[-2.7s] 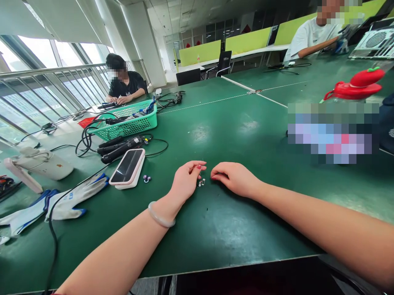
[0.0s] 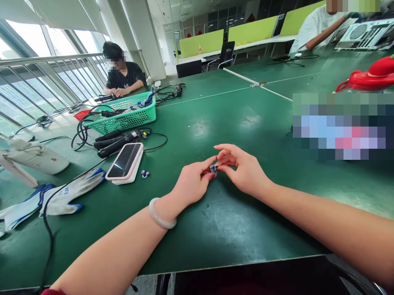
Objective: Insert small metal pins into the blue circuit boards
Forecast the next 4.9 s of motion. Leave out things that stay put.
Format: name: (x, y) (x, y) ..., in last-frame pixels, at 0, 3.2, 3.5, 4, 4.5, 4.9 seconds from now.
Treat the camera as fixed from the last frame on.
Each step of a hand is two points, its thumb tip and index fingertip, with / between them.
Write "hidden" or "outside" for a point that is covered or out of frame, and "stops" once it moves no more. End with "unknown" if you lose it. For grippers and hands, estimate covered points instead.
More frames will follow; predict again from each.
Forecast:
small blue circuit board: (213, 169) (198, 160) (195, 159) (197, 164) (202, 164) (203, 165)
small rectangular metal clip: (203, 178) (203, 178) (205, 179) (207, 181) (215, 183) (215, 183)
left hand: (212, 174)/(219, 157) (200, 163)/(203, 156) (196, 161)/(201, 155) (200, 166)/(204, 161) (206, 166)/(208, 160) (206, 165)/(208, 160)

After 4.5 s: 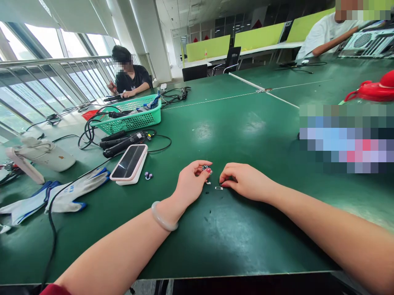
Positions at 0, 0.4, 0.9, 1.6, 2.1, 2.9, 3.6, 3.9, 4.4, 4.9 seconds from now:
small blue circuit board: (206, 169) (207, 170) (209, 170) (214, 174) (205, 166) (211, 172) (206, 165) (210, 167) (213, 170) (213, 168)
left hand: (210, 170)/(212, 165) (210, 170)/(212, 164) (212, 173)/(211, 166) (219, 181)/(218, 173) (207, 169)/(207, 162) (217, 178)/(215, 170) (210, 169)/(207, 163) (214, 170)/(210, 165) (222, 175)/(215, 169) (221, 173)/(215, 168)
right hand: (224, 182)/(224, 186) (225, 181)/(224, 186) (226, 180)/(225, 186) (222, 173)/(219, 177) (213, 182)/(212, 183) (218, 170)/(217, 173) (209, 191)/(208, 194) (219, 170)/(217, 172) (219, 167)/(218, 169) (225, 171)/(219, 171)

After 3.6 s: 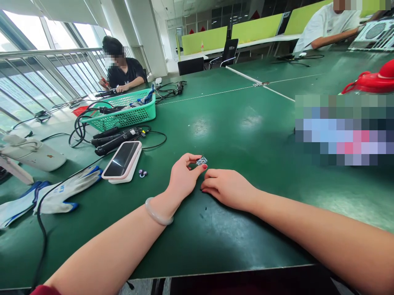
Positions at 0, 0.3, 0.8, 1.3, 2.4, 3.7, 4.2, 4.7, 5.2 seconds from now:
small blue circuit board: (201, 161) (205, 163) (208, 166) (208, 164) (204, 163) (208, 166) (210, 167) (212, 170) (209, 165)
small rectangular metal clip: (213, 185) (213, 185) (213, 185) (213, 185) (212, 178) (218, 175) (218, 171) hidden hidden
left hand: (205, 165)/(202, 159) (209, 166)/(205, 161) (217, 171)/(210, 165) (216, 169)/(210, 164) (210, 166)/(205, 163) (214, 171)/(208, 165) (214, 174)/(211, 165) (218, 178)/(214, 170) (213, 168)/(212, 161)
right hand: (205, 188)/(204, 190) (214, 166)/(212, 168) (214, 163)/(213, 165) (220, 167)/(214, 167) (214, 175)/(216, 180) (222, 174)/(220, 177) (224, 168)/(225, 173) (219, 167)/(216, 171) (217, 168)/(215, 165)

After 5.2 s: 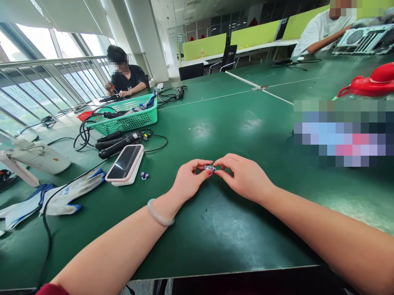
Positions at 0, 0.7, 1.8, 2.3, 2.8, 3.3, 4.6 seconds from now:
left hand: (213, 170)/(213, 164) (166, 159)/(169, 157) (212, 167)/(218, 165) (203, 167)/(208, 166) (206, 174)/(209, 162) (214, 176)/(216, 163) (217, 178)/(215, 160)
right hand: (217, 171)/(215, 168) (223, 163)/(223, 166) (214, 179)/(211, 176) (215, 178)/(211, 182) (216, 174)/(214, 180) (217, 167)/(216, 174) (215, 167)/(219, 172)

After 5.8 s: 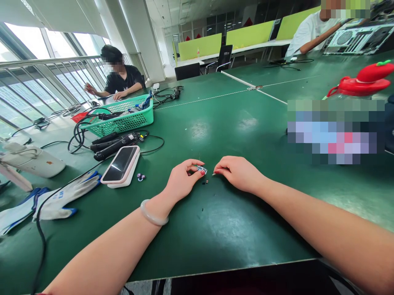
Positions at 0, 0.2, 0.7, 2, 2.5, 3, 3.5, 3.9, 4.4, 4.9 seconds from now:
left hand: (205, 171)/(203, 165) (205, 172)/(202, 166) (205, 175)/(201, 168) (201, 175)/(196, 170) (209, 180)/(202, 175) (209, 180)/(203, 175) (200, 174)/(195, 170) (205, 176)/(198, 172) (209, 176)/(200, 173) (210, 174)/(199, 173)
right hand: (217, 169)/(214, 174) (219, 169)/(213, 171) (218, 171)/(221, 175) (209, 178)/(210, 183) (210, 171)/(208, 174) (209, 172)/(208, 176) (205, 183)/(205, 185) (211, 172)/(213, 175) (216, 171)/(216, 177) (215, 171)/(215, 177)

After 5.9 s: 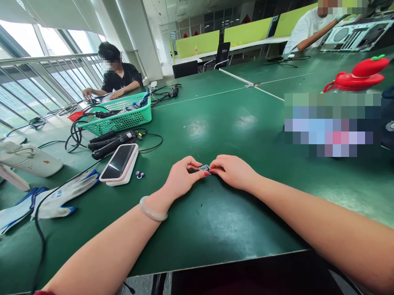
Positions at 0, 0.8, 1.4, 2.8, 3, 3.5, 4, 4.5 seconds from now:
small blue circuit board: (204, 168) (206, 171) (204, 169) hidden hidden (196, 158) (199, 161) (202, 164)
left hand: (209, 174)/(200, 169) (209, 178)/(201, 173) (208, 175)/(201, 170) (164, 155)/(167, 155) (167, 154)/(172, 154) (200, 159)/(203, 156) (198, 160)/(203, 159) (205, 167)/(207, 158)
right hand: (212, 170)/(211, 174) (217, 165)/(215, 170) (211, 169)/(207, 167) (219, 157)/(215, 149) (216, 162)/(212, 159) (206, 175)/(199, 165) (213, 167)/(210, 172) (211, 166)/(207, 157)

